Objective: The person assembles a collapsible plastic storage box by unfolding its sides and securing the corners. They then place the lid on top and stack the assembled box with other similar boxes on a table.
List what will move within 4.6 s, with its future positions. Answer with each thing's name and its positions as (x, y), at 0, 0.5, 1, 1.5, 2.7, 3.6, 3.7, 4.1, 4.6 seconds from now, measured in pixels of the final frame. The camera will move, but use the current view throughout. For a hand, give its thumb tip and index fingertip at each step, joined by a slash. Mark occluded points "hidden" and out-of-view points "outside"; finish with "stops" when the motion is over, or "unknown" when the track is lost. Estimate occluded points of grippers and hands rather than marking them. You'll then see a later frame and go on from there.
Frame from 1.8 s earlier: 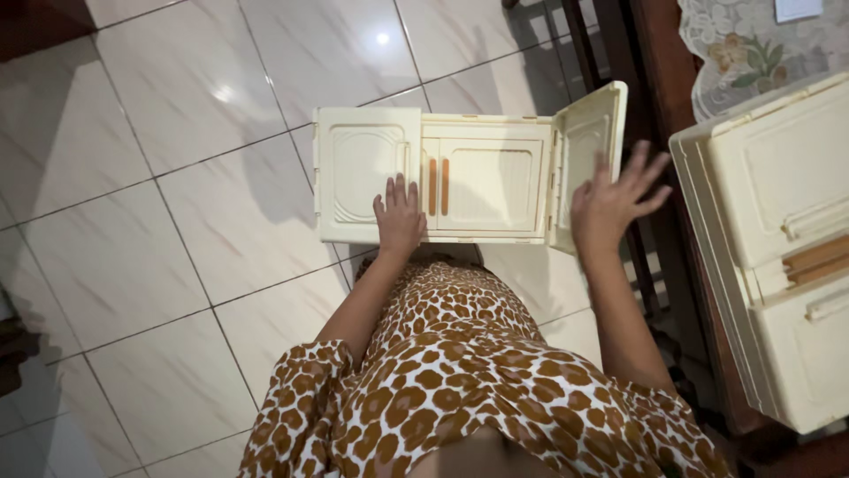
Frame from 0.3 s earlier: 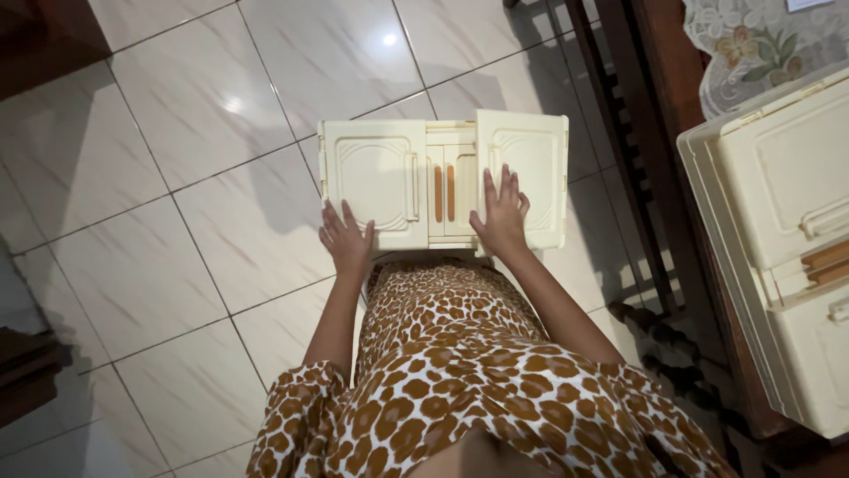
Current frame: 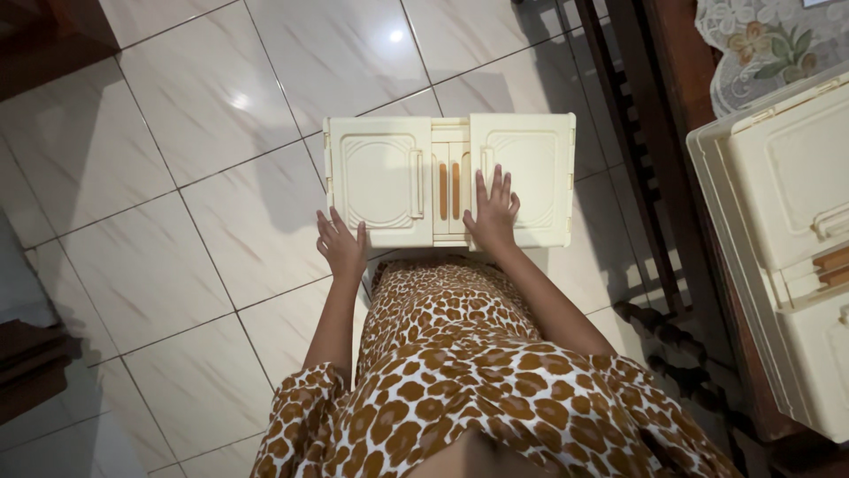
cream collapsible storage box: (450, 182) (455, 174) (446, 182) (442, 185) (454, 177) (461, 194) (469, 198) (571, 223) (753, 279)
left hand: (363, 223)/(331, 209) (364, 217)/(331, 203) (344, 212)/(317, 205) (313, 201)/(328, 211) (328, 175)/(325, 185) (293, 206)/(294, 200) (288, 204)/(285, 192) (331, 191)/(319, 180) (434, 186)/(416, 158)
right hand: (465, 213)/(480, 170) (467, 207)/(479, 169) (517, 201)/(538, 170) (544, 181)/(553, 167) (558, 185)/(565, 179) (570, 223)/(596, 202) (577, 229)/(603, 208) (661, 252)/(695, 237) (762, 314)/(802, 313)

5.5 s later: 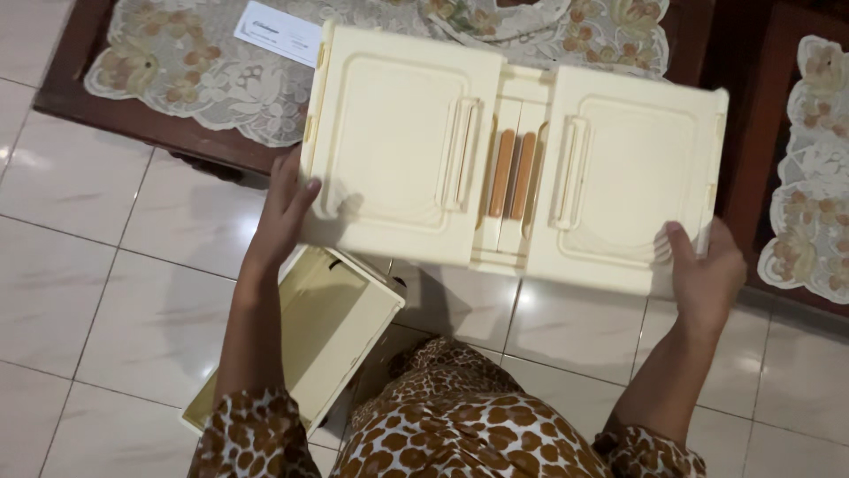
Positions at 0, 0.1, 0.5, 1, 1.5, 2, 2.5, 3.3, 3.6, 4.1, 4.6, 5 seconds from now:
cream collapsible storage box: (513, 167) (524, 151) (536, 119) (524, 120) (517, 122) stops
cream collapsible storage box with wheels: (308, 343) (308, 343) (308, 343) (308, 343) (308, 343) (308, 343) (320, 294) (285, 311) (274, 313) (315, 301) (321, 290) (347, 299)
left hand: (317, 181)/(311, 146) (328, 159)/(322, 128) (342, 113)/(342, 89) (330, 101)/(342, 86) (277, 168)/(298, 150) (316, 308)/(327, 298) (347, 336)/(338, 329) (331, 384)/(323, 370) (324, 385)/(312, 369) (321, 400)/(303, 389) (316, 394)/(299, 385) (278, 368)/(253, 364)
right hand: (673, 225)/(696, 214) (679, 211)/(703, 200) (675, 190)/(700, 183) (670, 185)/(711, 172) (682, 202)/(720, 176) (466, 274)/(467, 259) (390, 304)/(387, 294) (376, 326)/(368, 315) (365, 320)/(359, 310) (399, 306)/(398, 297) (412, 298)/(412, 287) (382, 299)/(380, 285)

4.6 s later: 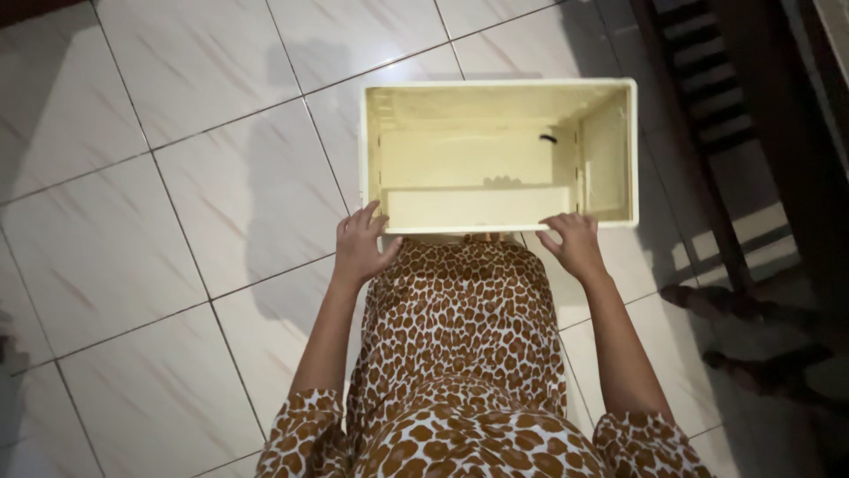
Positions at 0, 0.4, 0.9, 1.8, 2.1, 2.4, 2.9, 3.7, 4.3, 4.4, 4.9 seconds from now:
cream collapsible storage box with wheels: (494, 159) (506, 188) (497, 221) (505, 208) (501, 217) (507, 223) (506, 232) (499, 210) (515, 201) stops
left hand: (394, 241)/(383, 220) (384, 191)/(363, 167) (369, 145)/(368, 130) (362, 143)/(366, 137) (359, 142)/(363, 138) (363, 153)/(366, 149) (370, 165)/(361, 157) (588, 146)/(591, 119) (610, 129)/(614, 123) (612, 126)/(613, 122) (601, 133)/(606, 130)
right hand: (538, 235)/(543, 226) (532, 216)/(537, 203) (391, 158)/(387, 131) (377, 157)/(378, 150) (375, 178)/(373, 170) (381, 183)/(379, 162) (536, 156)/(545, 140) (631, 141)/(635, 118) (642, 133)/(649, 109) stops

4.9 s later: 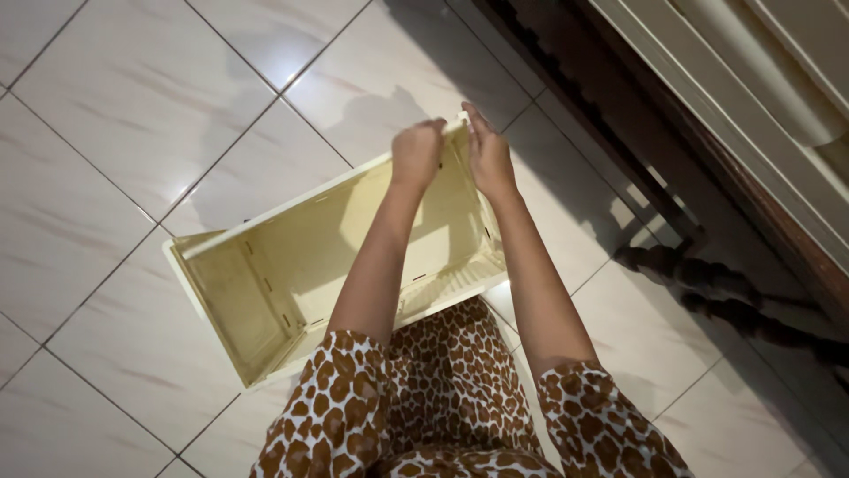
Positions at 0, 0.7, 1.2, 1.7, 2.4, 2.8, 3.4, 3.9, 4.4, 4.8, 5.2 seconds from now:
cream collapsible storage box with wheels: (352, 258) (367, 256) (364, 258) (365, 249) (373, 239) (372, 241) (378, 265) (413, 250) (414, 244) (403, 236) (392, 231)
left hand: (438, 137)/(443, 132) (414, 192)/(422, 175) (332, 259)/(329, 251) (338, 282)/(341, 272) (253, 320)/(236, 310) (247, 358)/(220, 345) (248, 315)/(224, 294) (298, 278)/(268, 248) (293, 287)/(263, 257) (287, 287)/(260, 260) (266, 290)/(243, 265)
right hand: (471, 126)/(466, 103) (489, 127)/(488, 99) (417, 227)/(410, 203) (413, 255)/(405, 246) (443, 254)/(431, 242) (431, 255)/(426, 246) (296, 353)/(298, 326) (308, 345)/(304, 328) (310, 319)/(302, 307) (291, 329)/(289, 311) (327, 297)/(299, 288)

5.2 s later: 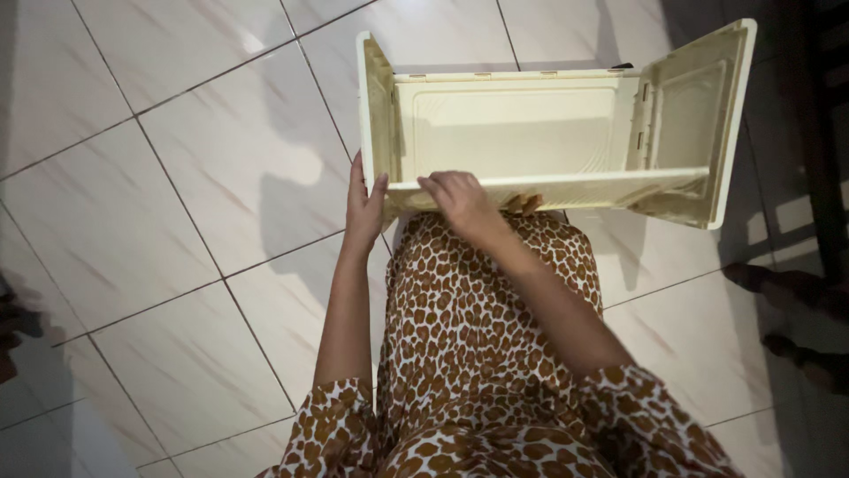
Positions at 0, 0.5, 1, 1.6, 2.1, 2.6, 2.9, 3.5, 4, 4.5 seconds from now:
cream collapsible storage box with wheels: (525, 143) (522, 139) (515, 130) (513, 137) (526, 153) (509, 169) (496, 163) (473, 155) (466, 161) (446, 176)
left hand: (386, 173)/(366, 145) (380, 184)/(360, 158) (371, 197)/(348, 170) (370, 201)/(348, 173) (395, 202)/(377, 172) (422, 219)/(392, 189) (432, 236)/(406, 199) (432, 241)/(416, 212) (432, 238)/(417, 214) (414, 251)/(402, 229)
right hand: (437, 197)/(419, 178) (446, 134)/(426, 115) (435, 99)/(422, 81) (436, 119)/(430, 86) (422, 185)/(411, 181) (402, 216)/(417, 197) (424, 204)/(434, 188) (444, 194)/(454, 178) (436, 201)/(448, 178) (508, 216)/(514, 192)

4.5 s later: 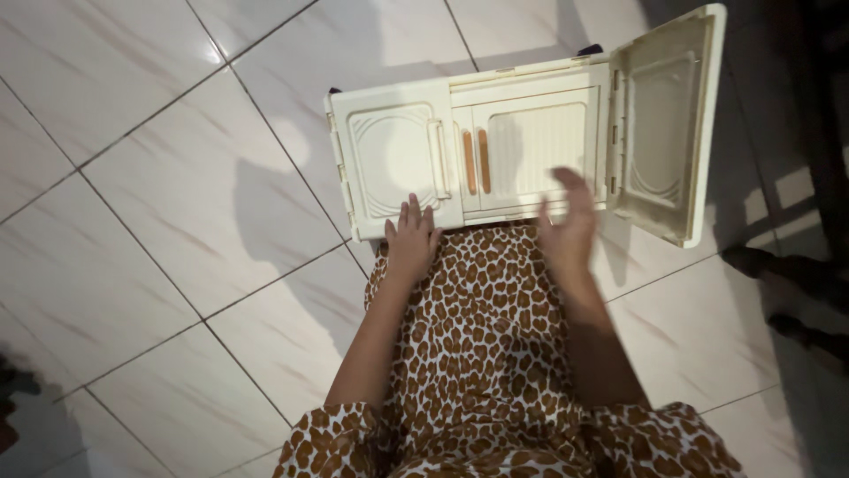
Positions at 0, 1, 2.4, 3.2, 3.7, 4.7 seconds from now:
cream collapsible storage box with wheels: (475, 153) (456, 150) (461, 164) (441, 183) (482, 137) (519, 95)
left hand: (439, 230)/(427, 207) (433, 234)/(414, 207) (401, 256)/(384, 221) (343, 266)/(314, 242) (384, 208)/(357, 183) (445, 157)/(439, 121)
right hand: (544, 196)/(552, 171) (529, 203)/(543, 179) (516, 246)/(520, 208) (540, 243)/(548, 201) (546, 235)/(572, 198) (547, 218)/(579, 185)

